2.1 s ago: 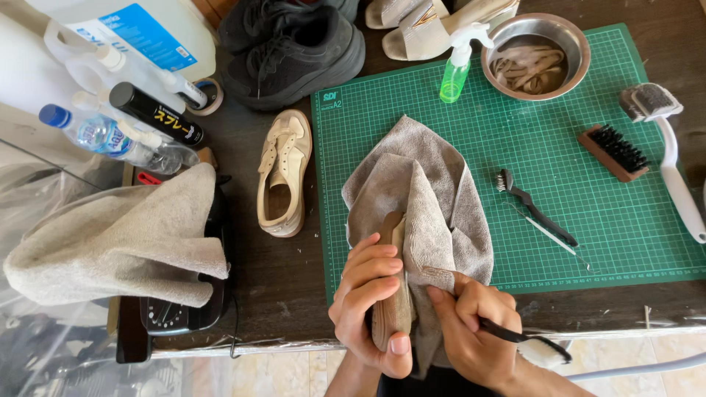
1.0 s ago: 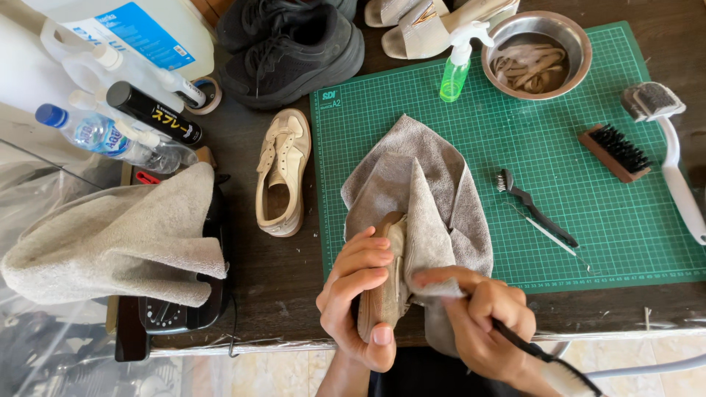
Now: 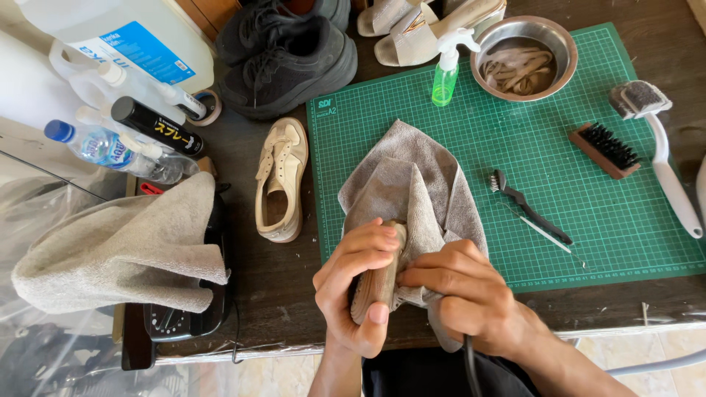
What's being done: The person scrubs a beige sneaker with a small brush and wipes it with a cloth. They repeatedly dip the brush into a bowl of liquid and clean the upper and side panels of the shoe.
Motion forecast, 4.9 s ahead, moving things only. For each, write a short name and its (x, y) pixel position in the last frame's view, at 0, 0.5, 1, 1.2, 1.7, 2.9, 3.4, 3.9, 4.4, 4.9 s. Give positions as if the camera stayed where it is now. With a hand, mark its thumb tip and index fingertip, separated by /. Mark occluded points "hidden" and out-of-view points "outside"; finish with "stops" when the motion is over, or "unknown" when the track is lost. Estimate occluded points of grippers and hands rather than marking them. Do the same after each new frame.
beige laceless sneaker: (378, 282) (383, 280) (375, 278) (368, 283) (375, 304) (328, 311) (405, 241) (390, 247) (384, 247) (380, 254)
black toothbrush with soft white bristles: (470, 358) (499, 349) (504, 352) (584, 300) (537, 323) (445, 187) (550, 87) (563, 55) (556, 79) (562, 94)
left hand: (378, 307)/(392, 260) (384, 308)/(397, 261) (367, 303)/(383, 257) (302, 273)/(336, 243) (316, 243)/(355, 235) (240, 265)/(309, 236) (354, 226)/(376, 186) (327, 245)/(356, 192) (332, 245)/(372, 186) (331, 253)/(364, 203)
right hand: (439, 310)/(453, 319) (449, 266)/(479, 301) (428, 282)/(444, 308) (489, 239)/(523, 285) (453, 257)/(495, 292) (411, 182)/(441, 194) (558, 91)/(564, 88) (573, 61)/(583, 61) (566, 86)/(568, 78) (563, 104)/(570, 93)

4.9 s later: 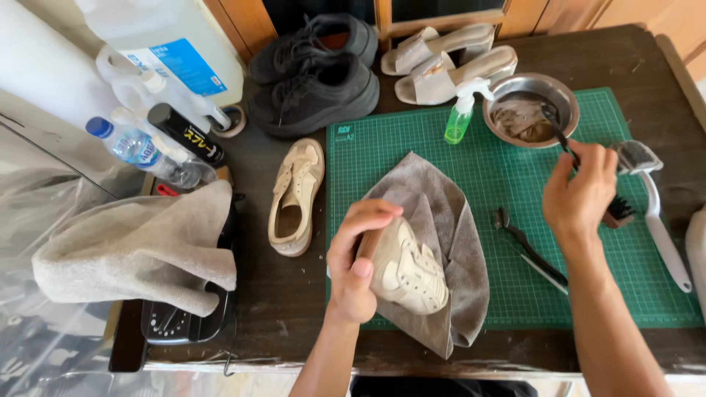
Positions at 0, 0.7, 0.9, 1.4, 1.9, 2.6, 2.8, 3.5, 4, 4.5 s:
beige laceless sneaker: (405, 268) (411, 247) (409, 247) (408, 247) (410, 246) (402, 251) (402, 253) (407, 260) (391, 284) (388, 295)
black toothbrush with soft white bristles: (566, 146) (438, 294) (428, 293) (424, 296) (426, 293) (439, 272) (432, 269) (454, 254) (464, 257) (458, 273)
left hand: (363, 262)/(392, 221) (370, 273)/(378, 233) (364, 273)/(375, 233) (362, 271)/(376, 232) (364, 269)/(381, 232) (366, 235)/(395, 208) (372, 234)/(400, 204) (393, 222)/(428, 202) (430, 207)/(457, 209) (437, 214)/(459, 223)
right hand: (567, 154)/(573, 145) (447, 307)/(442, 292) (436, 301)/(429, 286) (431, 304)/(425, 293) (433, 301)/(427, 290) (448, 280)/(445, 265) (446, 272)/(432, 261) (476, 247)/(463, 247) (487, 254)/(475, 252) (479, 273)/(466, 268)

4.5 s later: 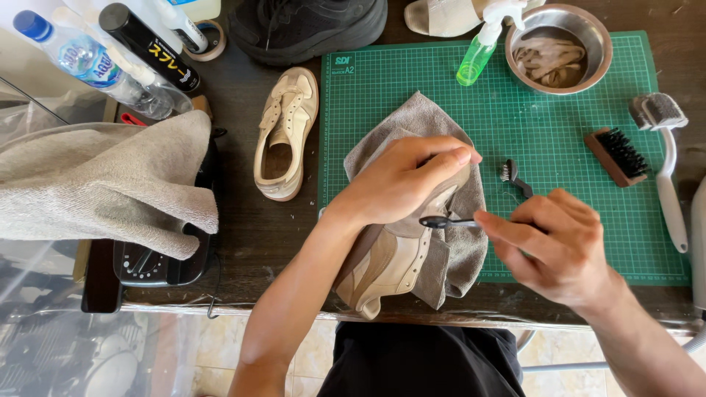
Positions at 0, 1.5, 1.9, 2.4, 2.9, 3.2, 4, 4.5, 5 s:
beige laceless sneaker: (395, 243) (404, 236) (414, 233) (418, 234) (417, 232) (418, 235) (418, 233) (396, 239) (397, 243)
black toothbrush with soft white bristles: (472, 223) (470, 226) (468, 234) (465, 236) (457, 237) (460, 239) (453, 247) (454, 246) (460, 247)
left hand: (464, 150)/(482, 165) (459, 152)/(480, 162) (455, 161)/(478, 165) (440, 165)/(465, 163) (428, 172)/(453, 162) (427, 173)/(454, 164) (438, 173)/(463, 162) (439, 156)/(457, 163) (435, 159)/(460, 164)
right hand: (494, 224)/(483, 217) (486, 235)/(476, 221) (479, 236)/(477, 228) (475, 241)/(478, 230) (466, 244)/(471, 229) (467, 248)/(472, 231) (470, 248)/(465, 243) (468, 248)/(462, 239) (472, 246)/(470, 239)

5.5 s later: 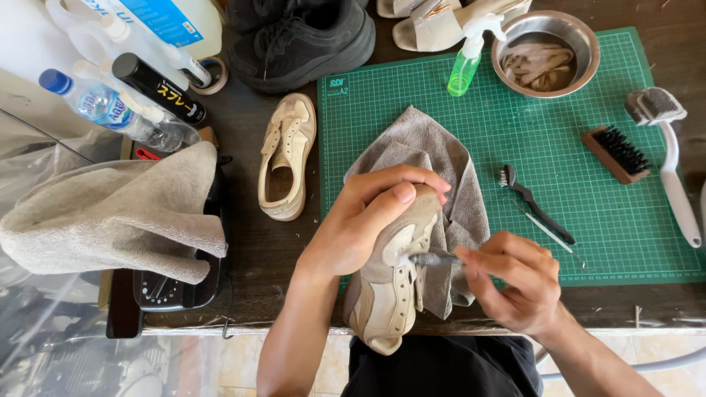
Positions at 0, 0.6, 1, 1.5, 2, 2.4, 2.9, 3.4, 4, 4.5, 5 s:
right hand: (468, 262)/(464, 254) (462, 265)/(458, 256) (465, 259)/(464, 247) (465, 265)/(464, 251) (471, 258)/(466, 250) (465, 259)/(457, 259) (473, 248)/(469, 241) (461, 263)/(459, 251) (457, 258)/(453, 250) (463, 260)/(455, 254) (465, 266)/(456, 260)

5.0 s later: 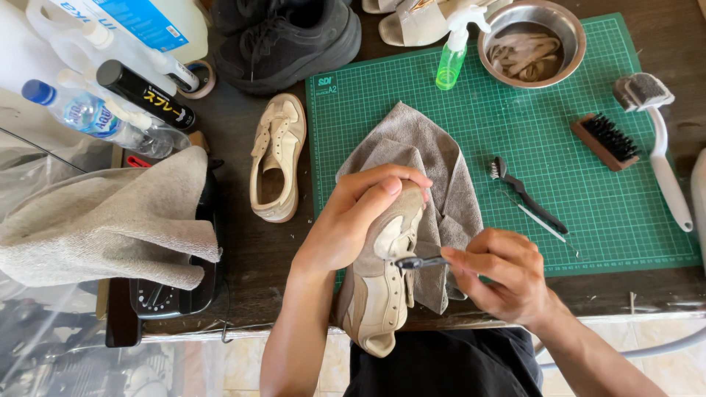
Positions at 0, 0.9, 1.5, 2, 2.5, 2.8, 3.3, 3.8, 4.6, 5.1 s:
beige laceless sneaker: (382, 269) (393, 263) (396, 265) (396, 265) (398, 263) (398, 261) (394, 264) (393, 267) (387, 265) (349, 239)
black toothbrush with soft white bristles: (440, 260) (432, 266) (443, 254) (440, 257) (437, 262) (438, 266) (445, 252) (447, 250) (433, 264) (454, 221)
left hand: (400, 184)/(432, 187) (378, 191)/(413, 184) (370, 196)/(409, 189) (373, 197)/(411, 191) (375, 195)/(414, 189) (381, 189)/(416, 186) (378, 193)/(414, 187) (377, 193)/(412, 190) (382, 181)/(417, 185) (303, 183)/(343, 164)
right hand: (456, 261)/(445, 256) (438, 272)/(437, 258) (446, 260)/(445, 246) (443, 265)/(443, 256) (439, 269)/(439, 254) (441, 272)/(440, 259) (447, 260)/(447, 247) (450, 259)/(449, 245) (442, 264)/(440, 255) (445, 243)/(453, 240)

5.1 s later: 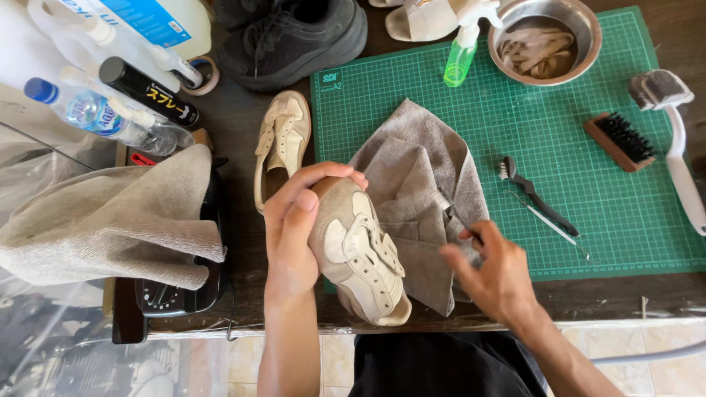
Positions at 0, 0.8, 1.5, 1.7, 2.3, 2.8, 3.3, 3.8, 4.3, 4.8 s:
beige laceless sneaker: (359, 251) (390, 266) (399, 281) (397, 284) (385, 291) (382, 294) (379, 290) (383, 295) stops
grey-brown microfiber cloth: (419, 198) (432, 188) (430, 184) (429, 182) (425, 187) stops
black toothbrush with soft white bristles: (463, 226) (493, 265) (451, 310) (453, 305) (451, 312) (443, 317) (454, 317) (446, 325) (453, 327) (457, 319)
left hand: (312, 195)/(353, 173) (386, 215)/(404, 194) (404, 213)/(425, 203) (404, 213)/(427, 207) (411, 210)/(429, 211) (414, 212)/(431, 213) (409, 208)/(426, 207) (424, 209)/(438, 213) (420, 220)/(438, 220) (420, 219)/(436, 223)
right hand: (454, 249)/(462, 246) (453, 255)/(440, 253) (422, 276)/(412, 264) (420, 273)/(415, 257) (418, 269)/(412, 265) (421, 270)/(411, 274) (433, 269)/(424, 279) (428, 280)/(413, 279) (432, 271)/(420, 277) (440, 262)/(422, 273)

